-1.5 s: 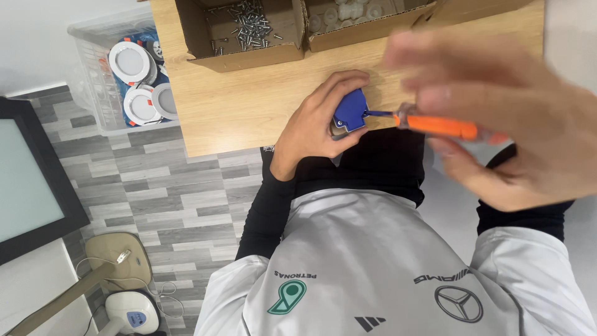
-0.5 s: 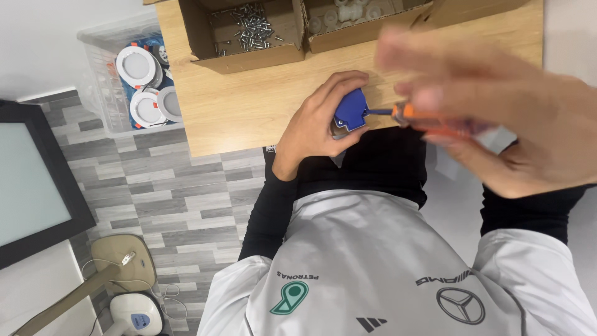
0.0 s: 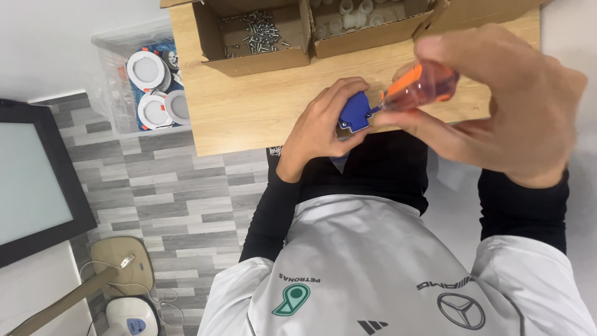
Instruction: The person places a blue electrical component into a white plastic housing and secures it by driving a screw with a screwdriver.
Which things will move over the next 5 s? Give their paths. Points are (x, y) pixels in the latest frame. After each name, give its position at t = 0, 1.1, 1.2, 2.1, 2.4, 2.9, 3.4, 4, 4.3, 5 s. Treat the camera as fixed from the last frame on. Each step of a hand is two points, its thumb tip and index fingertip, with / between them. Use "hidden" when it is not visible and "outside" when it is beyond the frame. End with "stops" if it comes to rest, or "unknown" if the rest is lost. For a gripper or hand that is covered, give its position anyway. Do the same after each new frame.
white plastic housing with blue socket cover: (354, 114) outside hidden outside outside outside outside outside outside outside
orange-handled screwdriver: (412, 91) outside hidden outside outside outside outside outside outside outside

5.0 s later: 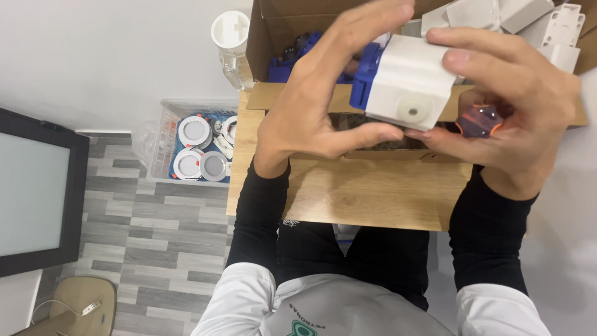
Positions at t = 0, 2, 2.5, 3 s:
white plastic housing with blue socket cover: (405, 82) (179, 119) (227, 163) hidden
clear glass jug: (236, 65) (236, 65) (236, 65) (242, 88)
left hand: (405, 131)/(404, 24) (200, 111)/(180, 110) (230, 147)/(217, 139) (239, 63)/(241, 67)

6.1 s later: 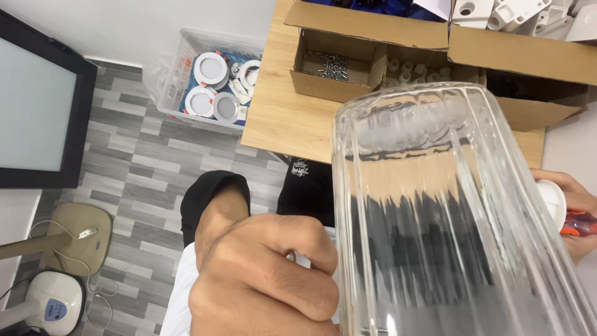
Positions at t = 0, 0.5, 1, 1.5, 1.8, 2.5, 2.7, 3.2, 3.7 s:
orange-handled screwdriver: hidden hidden (551, 279) (446, 213) (435, 203) (449, 155) (451, 149) (455, 149) (459, 146)
clear glass jug: (448, 219) (431, 223) (396, 195) (368, 187) (362, 184) (234, 59) (240, 36) (279, 12) hidden
white jug lid: hidden hidden (493, 250) (394, 207) (383, 198) (219, 28) hidden hidden hidden
left hand: (267, 253)/(249, 321) (348, 302)/(259, 327) (378, 230)/(330, 213) (366, 230)/(330, 207) (361, 223)/(322, 200) (231, 56)/(215, 56) (233, 14)/(213, 38) outside/(255, 8) outside

